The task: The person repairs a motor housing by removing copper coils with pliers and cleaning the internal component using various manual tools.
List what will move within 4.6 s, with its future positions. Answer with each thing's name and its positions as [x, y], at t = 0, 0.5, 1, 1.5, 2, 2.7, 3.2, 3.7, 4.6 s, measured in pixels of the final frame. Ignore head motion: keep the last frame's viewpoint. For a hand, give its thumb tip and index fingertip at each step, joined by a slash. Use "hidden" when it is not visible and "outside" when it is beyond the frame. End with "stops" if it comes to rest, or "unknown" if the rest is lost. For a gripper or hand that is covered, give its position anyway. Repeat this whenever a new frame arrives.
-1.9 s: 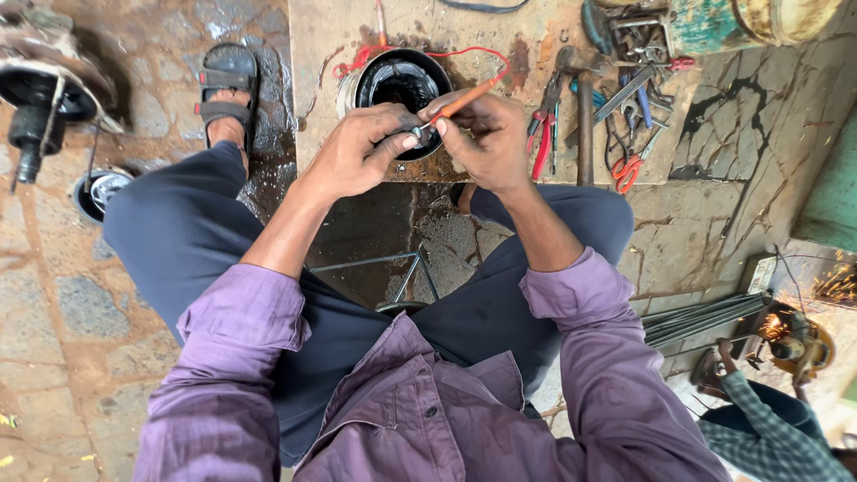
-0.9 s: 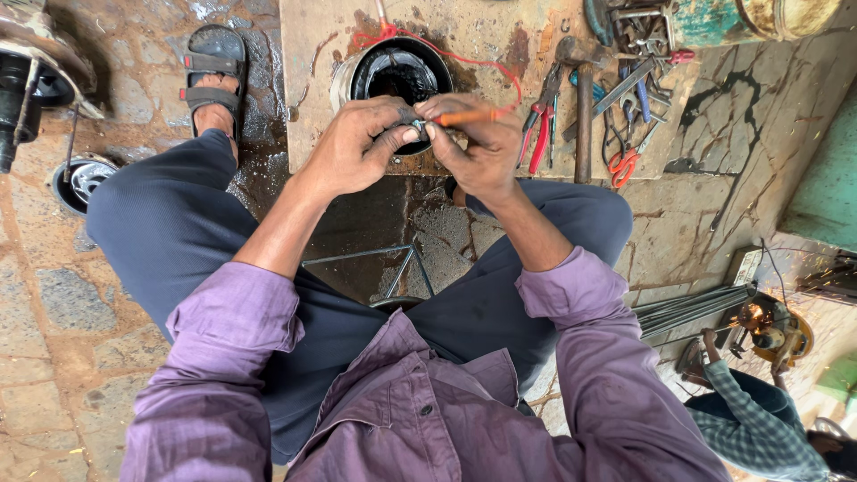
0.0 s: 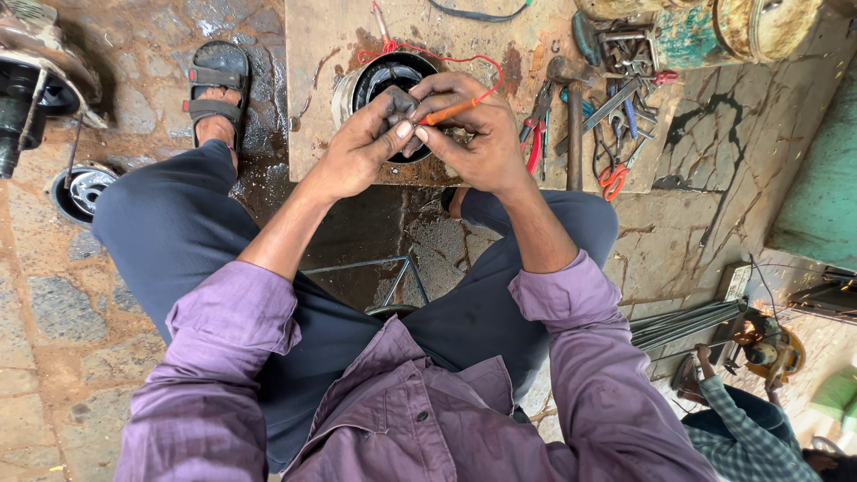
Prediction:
orange test probe with red wire: [451, 111] [450, 109] [445, 106] [433, 105] [440, 99] [440, 99] [440, 104] [441, 108] [458, 117]
left hand: [410, 126]/[416, 122] [408, 125]/[415, 124] [412, 127]/[413, 130] [404, 120]/[406, 121] [412, 123]/[412, 121] [419, 128]/[415, 124] [419, 129]/[416, 127] [419, 130]/[416, 129] [395, 114]/[422, 108]
right hand: [422, 131]/[418, 119] [428, 121]/[431, 108] [439, 5]/outside outside [447, 178]/[451, 158] [443, 177]/[440, 158] [442, 180]/[441, 161] [441, 180]/[444, 165] [450, 130]/[445, 114]

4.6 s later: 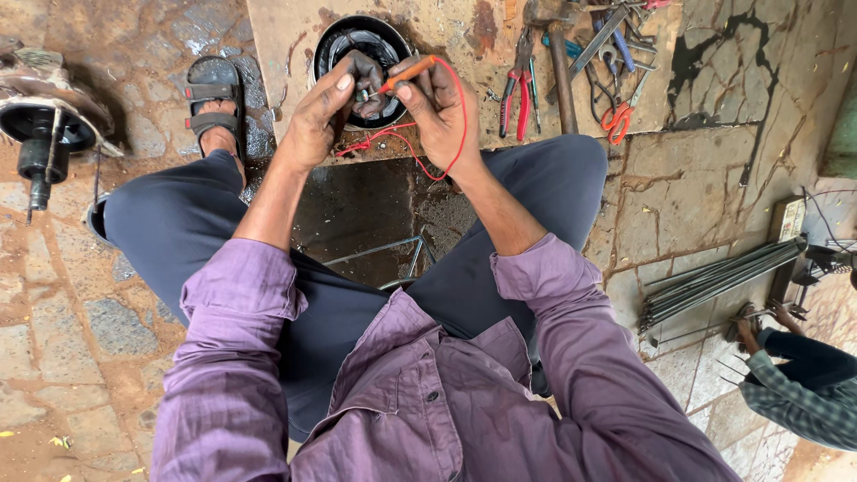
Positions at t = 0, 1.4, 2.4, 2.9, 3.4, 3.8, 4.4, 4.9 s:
orange test probe with red wire: [408, 74] [394, 78] [392, 71] [390, 70] [408, 88] stops
left hand: [345, 80]/[375, 73] [374, 89]/[378, 99] [369, 87]/[372, 95] [366, 85]/[371, 95] [375, 91]/[378, 107] [333, 68]/[388, 83] stops
right hand: [400, 87]/[396, 73] [430, 103]/[416, 95] [407, 149]/[386, 135] [414, 144]/[397, 137] [403, 95]/[403, 80] [402, 94]/[401, 78] [397, 94]/[399, 76] [396, 96]/[396, 76]

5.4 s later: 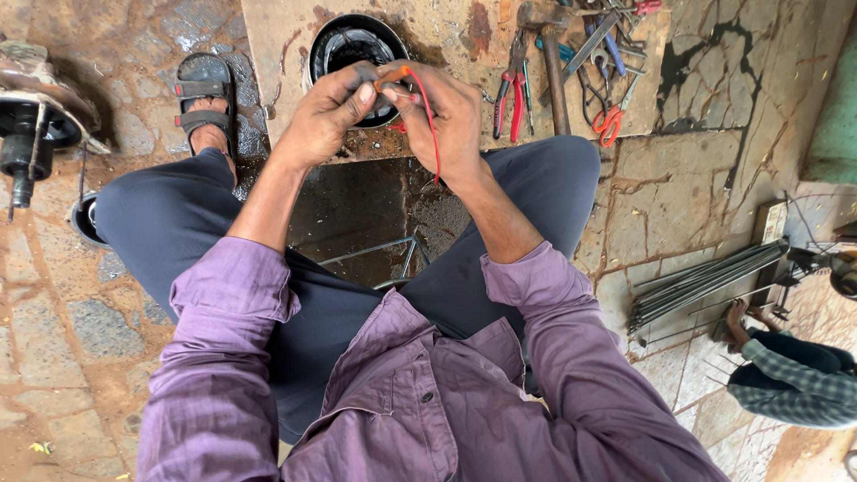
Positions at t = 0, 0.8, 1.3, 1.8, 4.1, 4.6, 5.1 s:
left hand: [374, 90]/[389, 88] [368, 88]/[375, 101] [367, 89]/[376, 97] [363, 87]/[374, 87] [239, 13]/[261, 27] [249, 15]/[268, 33] [271, 30]/[283, 41]
right hand: [389, 88]/[387, 69] [414, 130]/[406, 138] [418, 130]/[397, 129] [420, 133]/[403, 125] unknown

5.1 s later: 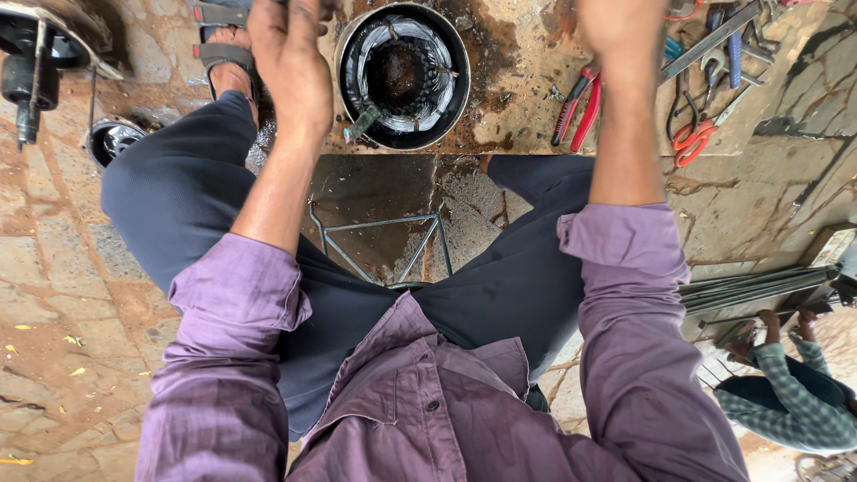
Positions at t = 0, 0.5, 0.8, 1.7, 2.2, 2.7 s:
cylindrical motor housing with coils: [402, 76] [402, 76] [403, 77] [388, 79] [388, 82] [381, 83]
left hand: outside/[319, 3] [389, 20]/[370, 4] [333, 6]/[334, 9] [302, 21]/[306, 8] [301, 22]/[304, 31] [250, 25]/[285, 34]

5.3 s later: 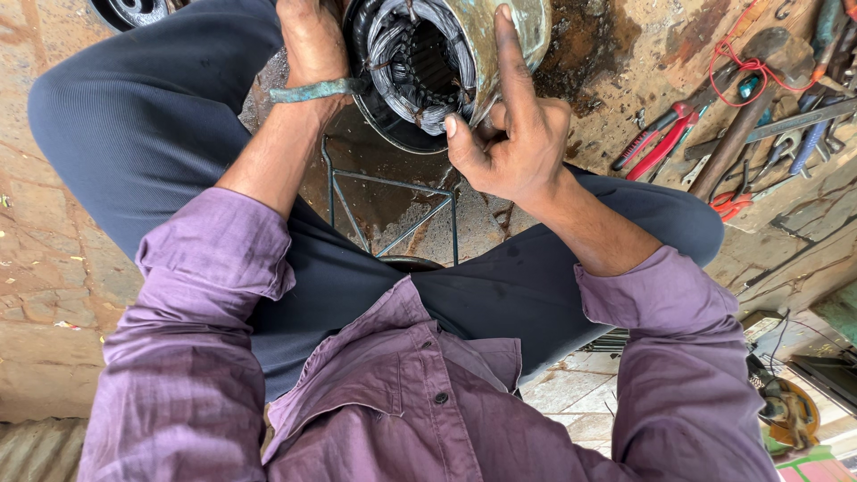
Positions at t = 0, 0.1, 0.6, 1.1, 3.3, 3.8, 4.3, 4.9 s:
cylindrical motor housing with coils: [442, 60] [442, 60] [444, 59] [443, 63] [495, 15] [502, 18] [504, 1] [510, 10]
right hand: [454, 116]/[512, 21] [455, 117]/[514, 20] [455, 113]/[515, 18] [457, 112]/[517, 15] [575, 32]/outside [588, 39]/outside [590, 50]/outside [589, 68]/outside

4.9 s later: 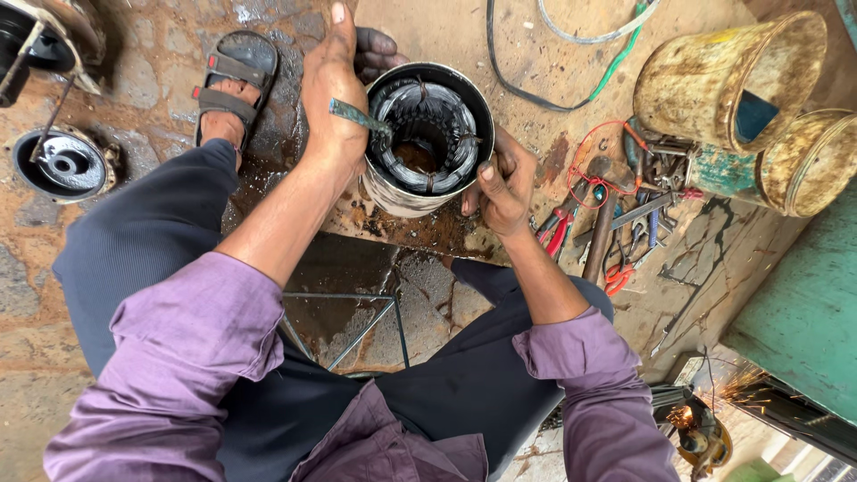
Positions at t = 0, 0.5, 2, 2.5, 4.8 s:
cylindrical motor housing with coils: [424, 137] [422, 135] [442, 164] [445, 165] [424, 175]
left hand: [331, 12]/[384, 55] outside/[384, 43] [413, 73]/[445, 109] [422, 74]/[449, 111] [397, 212]/[371, 191]
right hand: [484, 167]/[468, 120] [481, 160]/[468, 111] [479, 191]/[465, 155] [476, 194]/[465, 159] [580, 161]/[572, 160]

